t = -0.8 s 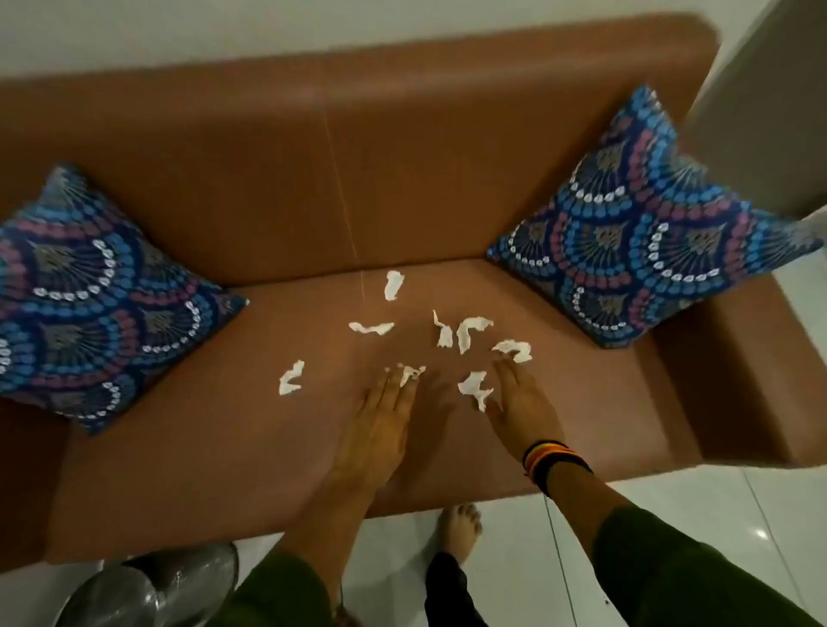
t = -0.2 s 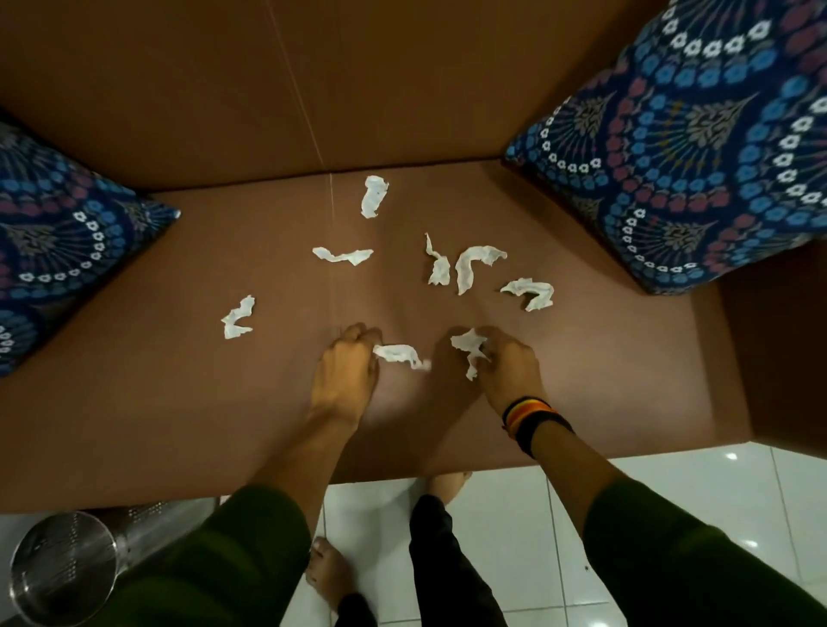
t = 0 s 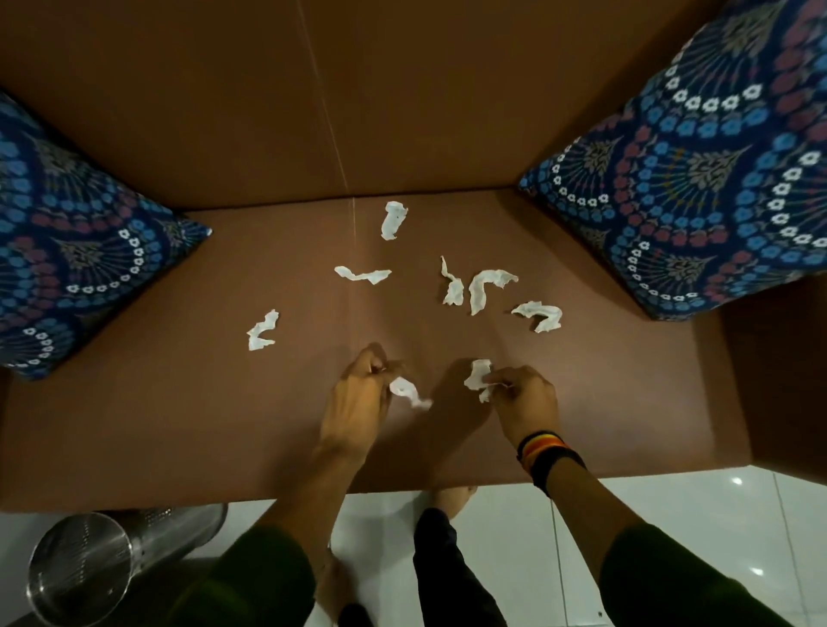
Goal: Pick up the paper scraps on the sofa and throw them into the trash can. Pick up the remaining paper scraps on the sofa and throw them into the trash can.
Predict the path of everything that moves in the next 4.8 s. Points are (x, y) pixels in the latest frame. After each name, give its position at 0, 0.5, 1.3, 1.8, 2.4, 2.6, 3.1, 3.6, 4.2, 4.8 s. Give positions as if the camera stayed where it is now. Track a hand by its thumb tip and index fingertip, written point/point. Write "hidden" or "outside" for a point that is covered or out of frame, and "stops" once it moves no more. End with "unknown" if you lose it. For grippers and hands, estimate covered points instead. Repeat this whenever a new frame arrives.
white paper scrap: (408, 392) (285, 411) hidden hidden hidden hidden hidden hidden hidden hidden
white paper scrap: (479, 378) (377, 383) hidden hidden hidden hidden hidden hidden hidden hidden
white paper scrap: (262, 331) (262, 331) (275, 326) (104, 478) (72, 578) hidden hidden hidden hidden hidden
white paper scrap: (363, 275) (363, 275) (358, 292) (159, 448) (81, 561) hidden hidden hidden hidden hidden
white paper scrap: (393, 220) (393, 220) (393, 220) (393, 220) (393, 220) (393, 220) (393, 220) (393, 220) (436, 260) hidden
white paper scrap: (452, 286) (452, 286) (452, 286) (452, 286) (452, 286) (452, 286) (452, 286) (452, 286) (455, 292) (462, 305)
white paper scrap: (487, 284) (487, 284) (487, 284) (487, 284) (487, 284) (487, 284) (487, 284) (487, 284) (514, 328) (507, 336)
left hand: (387, 379)/(391, 367) (272, 407)/(276, 407) (266, 333)/(269, 332) (83, 505)/(93, 486) (62, 589)/(70, 583) (64, 590)/(40, 573) (146, 419)/(126, 373) (382, 251)/(390, 215) (418, 271)/(424, 272) (444, 300)/(448, 306)
right hand: (498, 389)/(485, 381) (368, 387)/(367, 388) (357, 299)/(350, 293) (152, 463)/(153, 457) (75, 575)/(76, 549) (67, 584)/(48, 551) (183, 438)/(211, 378) (499, 289)/(507, 260) (524, 321)/(534, 286) (523, 333)/(511, 322)

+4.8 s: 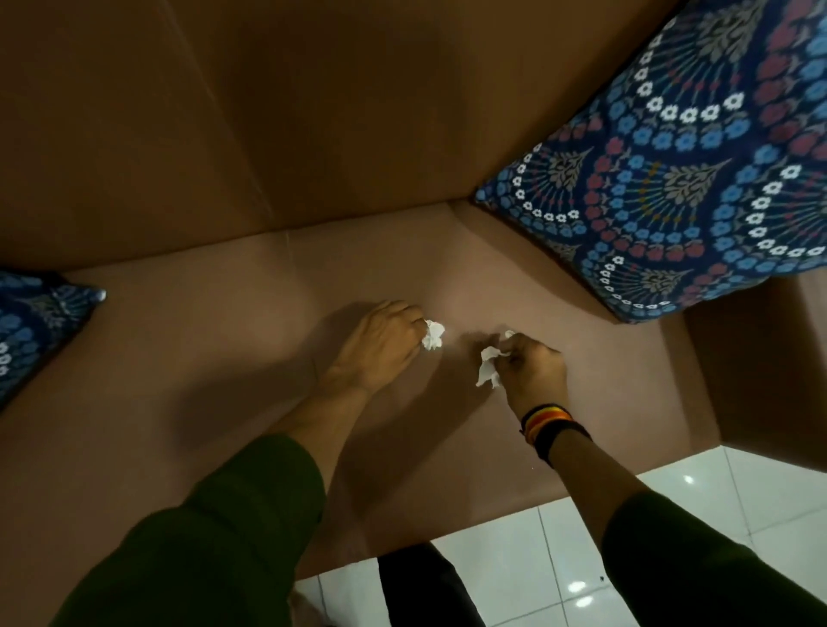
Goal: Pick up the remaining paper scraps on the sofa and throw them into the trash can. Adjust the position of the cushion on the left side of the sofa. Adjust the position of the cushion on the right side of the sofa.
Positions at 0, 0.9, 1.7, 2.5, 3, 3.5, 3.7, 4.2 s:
white paper scrap: (433, 335) outside hidden hidden hidden hidden hidden hidden
white paper scrap: (488, 367) outside hidden hidden hidden hidden hidden hidden
white paper scrap: (505, 337) outside hidden hidden hidden hidden hidden hidden
blue patterned cushion: (32, 323) (32, 323) (32, 323) outside (58, 261) (32, 282) stops
left hand: (416, 340)/(421, 345) outside outside outside outside outside (268, 374)/(209, 233) (718, 137)/(643, 77)
right hand: (506, 364)/(491, 354) outside outside outside outside/(56, 261) (311, 458)/(405, 376) (533, 382)/(615, 342) (760, 233)/(793, 254)

